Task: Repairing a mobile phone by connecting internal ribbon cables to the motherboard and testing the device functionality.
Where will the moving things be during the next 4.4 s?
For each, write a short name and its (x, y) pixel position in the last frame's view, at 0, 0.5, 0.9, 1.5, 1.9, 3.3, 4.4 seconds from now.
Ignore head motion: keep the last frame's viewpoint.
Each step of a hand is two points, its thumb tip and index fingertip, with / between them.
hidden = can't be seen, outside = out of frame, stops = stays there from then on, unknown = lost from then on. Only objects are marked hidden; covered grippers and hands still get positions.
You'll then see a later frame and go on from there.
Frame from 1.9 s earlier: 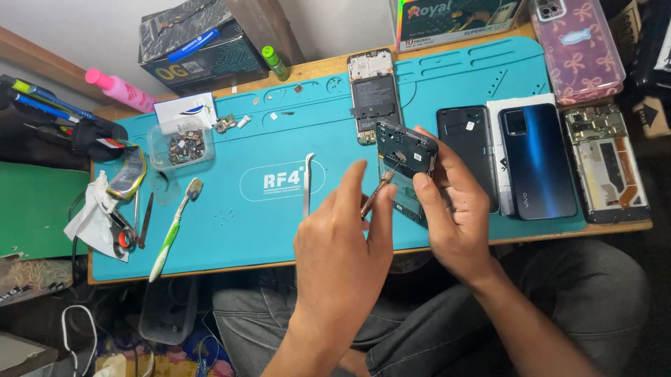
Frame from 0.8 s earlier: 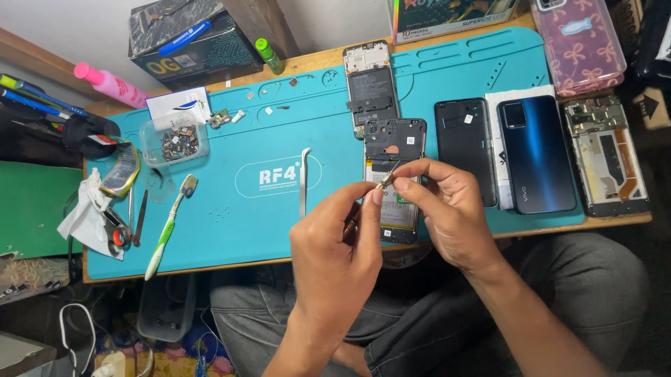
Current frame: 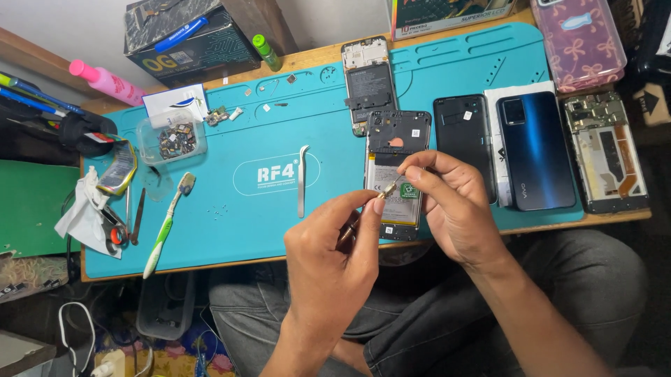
opened black smartphone with exposed silver battery: (396, 174) (396, 166) (400, 161) (400, 160) (402, 158) (390, 177) (395, 172)
copper precision screwdriver: (369, 209) (373, 207) (381, 203) (395, 198) (400, 189) (370, 198) (371, 211)
left hand: (376, 207)/(378, 199) (378, 210)/(380, 197) (389, 205)/(391, 191) (402, 209)/(399, 162) (404, 193)/(397, 193) (380, 198)/(373, 182) (380, 217)/(381, 200)
right hand: (416, 176)/(406, 170) (406, 183)/(443, 97) (409, 186)/(421, 114) (410, 186)/(423, 116) (410, 183)/(426, 113) (404, 189)/(395, 180) (413, 175)/(403, 169)

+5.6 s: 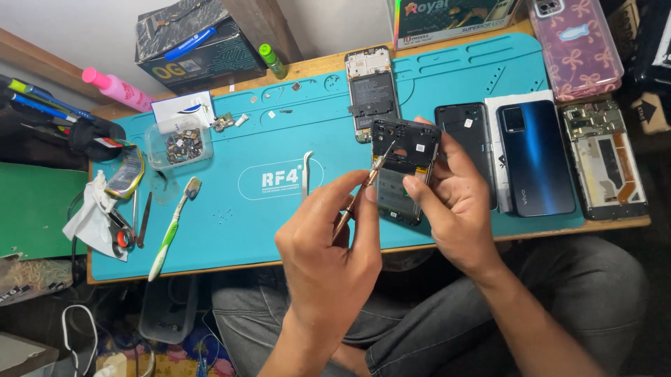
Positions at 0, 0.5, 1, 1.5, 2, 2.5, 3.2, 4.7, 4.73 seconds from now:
opened black smartphone with exposed silver battery: (402, 172) (400, 172) (402, 169) (401, 170) (401, 173) (391, 187) (399, 180) stops
copper precision screwdriver: (356, 196) (359, 186) (364, 182) (364, 184) (364, 180) (375, 201) (375, 211) (360, 191) (360, 191)
left hand: (367, 196)/(366, 179) (369, 190)/(359, 161) (374, 193)/(362, 151) (370, 190)/(367, 168) (371, 181)/(368, 174) (385, 200)/(383, 190) (383, 213)/(383, 201) (369, 200)/(363, 170) (369, 196)/(358, 166)
right hand: (409, 188)/(419, 123) (406, 190)/(414, 134) (408, 190)/(416, 134) (407, 192)/(413, 137) (407, 193)/(413, 136) (402, 195)/(393, 187) (416, 185)/(409, 179) (403, 195)/(410, 132) (403, 195)/(411, 132)

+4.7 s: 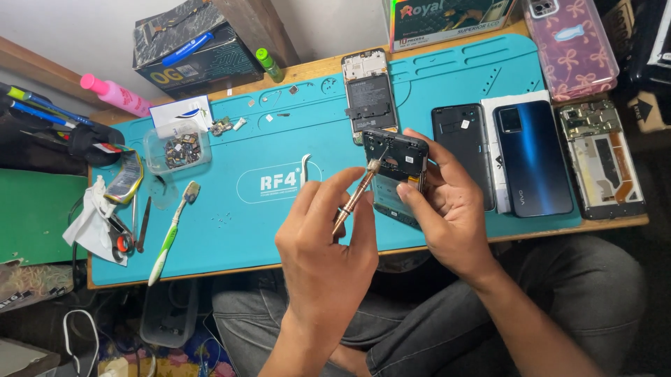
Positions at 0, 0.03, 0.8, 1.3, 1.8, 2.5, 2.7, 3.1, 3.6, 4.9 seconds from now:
opened black smartphone with exposed silver battery: (395, 178) (395, 178) (397, 176) (398, 174) (398, 123) (380, 152) (381, 152) stops
copper precision screwdriver: (358, 193) (358, 193) (360, 190) (363, 189) (345, 163) (346, 175) (348, 176) (353, 173) (354, 177) (326, 147)
left hand: (366, 201)/(361, 172) (367, 198)/(355, 168) (380, 190)/(349, 147) (380, 195)/(350, 148) (348, 167)/(354, 164) (357, 162)/(355, 150) (360, 163)/(361, 151) (366, 159)/(366, 149) (363, 171)/(366, 162) (329, 138)/(335, 131)
right hand: (401, 196)/(408, 133) (401, 196)/(408, 134) (402, 194)/(408, 136) (403, 193)/(410, 135) (412, 123)/(415, 68) (378, 152)/(376, 144) (379, 150)/(377, 146) (386, 145)/(378, 144) (392, 139)/(383, 139) (386, 155)/(404, 97)

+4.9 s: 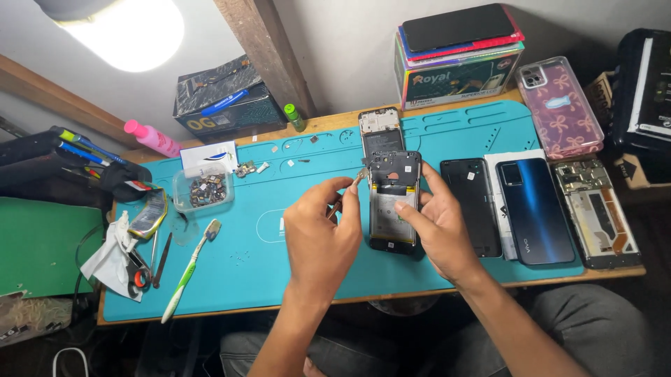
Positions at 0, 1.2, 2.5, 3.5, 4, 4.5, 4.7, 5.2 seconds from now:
opened black smartphone with exposed silver battery: (394, 201) (392, 203) (398, 210) (378, 207) stops
copper precision screwdriver: (346, 196) (354, 164) (366, 174) (347, 219) (355, 225) (355, 222) (355, 222) (361, 220)
left hand: (349, 189)/(354, 182) (348, 172)/(342, 164) (358, 180)/(351, 191) (355, 212)/(357, 201) (367, 213)/(364, 201) stops
right hand: (394, 203)/(410, 154) (394, 210)/(406, 156) (400, 215)/(409, 161) (375, 205)/(372, 193) (373, 199)/(375, 195) (378, 197)/(376, 196) stops

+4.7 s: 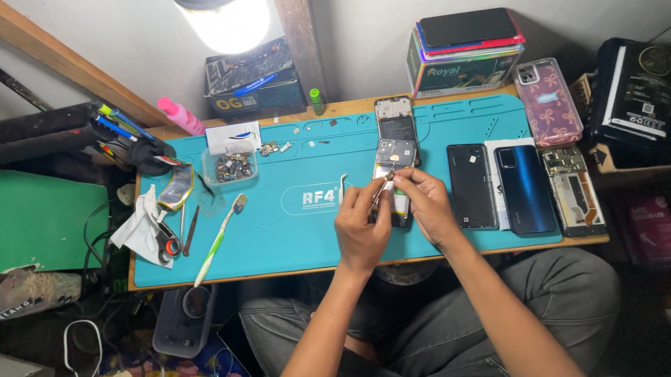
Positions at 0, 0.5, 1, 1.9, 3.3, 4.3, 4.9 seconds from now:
opened black smartphone with exposed silver battery: (394, 182) (395, 182) (396, 183) (390, 184) (402, 196) stops
copper precision screwdriver: (376, 197) (382, 195) (375, 203) (375, 208) (381, 196) (395, 176) (389, 175)
left hand: (384, 191)/(386, 179) (385, 193)/(388, 181) (379, 205)/(380, 196) (379, 208)/(382, 200) (386, 192)/(390, 184) (391, 188)/(389, 173) (391, 180)/(385, 171)
right hand: (394, 176)/(392, 174) (395, 177)/(393, 177) (398, 179)/(393, 174) (396, 185)/(391, 180) (403, 201)/(407, 155) stops

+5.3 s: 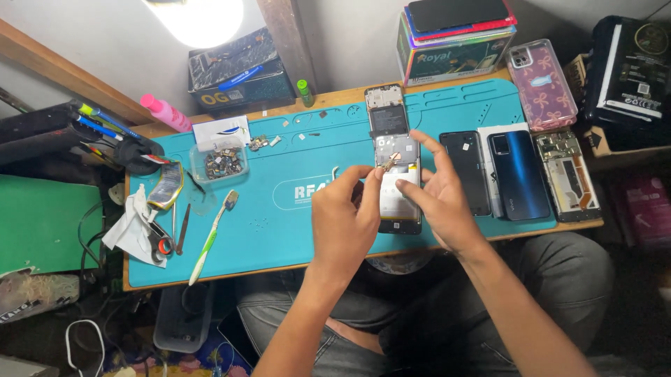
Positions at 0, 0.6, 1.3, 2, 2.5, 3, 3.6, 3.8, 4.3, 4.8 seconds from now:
copper precision screwdriver: (376, 177) (372, 209) (377, 212) (376, 213) (351, 196) (350, 195) (374, 207) (375, 207) (357, 200) (349, 193)
left hand: (377, 171)/(383, 178) (385, 200)/(383, 191) (388, 207)/(385, 202) (388, 209)/(385, 203) (353, 193)/(358, 186) (352, 190)/(357, 184) (375, 205)/(382, 200) (375, 205)/(382, 200) (359, 196)/(365, 193) (350, 188)/(355, 184)
right hand: (397, 182)/(413, 126) (392, 190)/(392, 187) (407, 179)/(400, 181) (404, 182)/(400, 185) (402, 186)/(412, 140) (400, 190)/(410, 145) (409, 178)/(402, 173) (409, 178)/(403, 175) (401, 189)/(435, 121) (400, 193)/(409, 146)

